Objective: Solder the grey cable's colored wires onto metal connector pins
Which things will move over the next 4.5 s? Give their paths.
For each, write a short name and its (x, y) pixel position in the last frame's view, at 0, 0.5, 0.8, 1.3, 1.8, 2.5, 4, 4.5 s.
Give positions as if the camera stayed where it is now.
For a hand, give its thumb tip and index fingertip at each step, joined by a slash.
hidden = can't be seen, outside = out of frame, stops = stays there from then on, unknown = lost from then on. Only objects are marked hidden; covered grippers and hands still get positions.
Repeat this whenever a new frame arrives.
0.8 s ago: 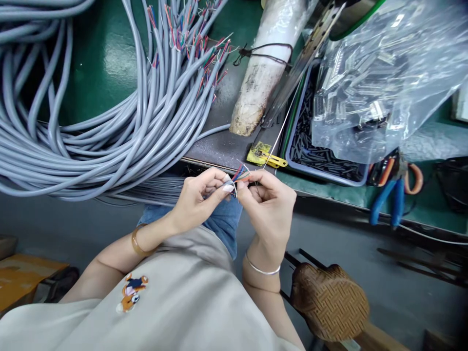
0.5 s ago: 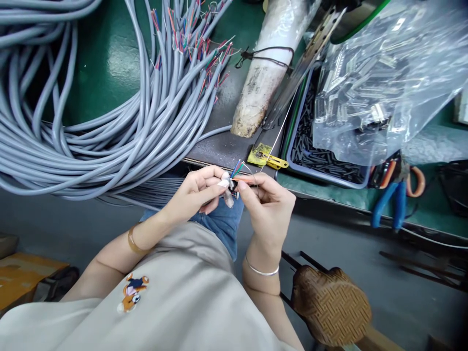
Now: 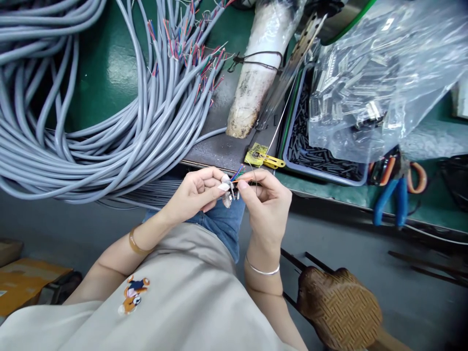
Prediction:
grey cable with colored wire ends: (232, 182) (235, 184) (234, 185) (233, 187) (234, 188) (235, 191) (238, 198) (238, 191)
left hand: (238, 189)/(228, 185) (242, 193)/(230, 189) (241, 195)/(231, 191) (240, 194)/(232, 192) (236, 195)/(234, 195) (239, 198)/(234, 197) (243, 207)/(231, 203) (241, 198)/(241, 200)
right hand: (237, 181)/(236, 183) (238, 182)/(241, 185) (239, 183)/(241, 186) (240, 185)/(242, 188) (240, 185)/(243, 188) (240, 185)/(245, 188) (242, 192)/(243, 197) (241, 191)/(240, 194)

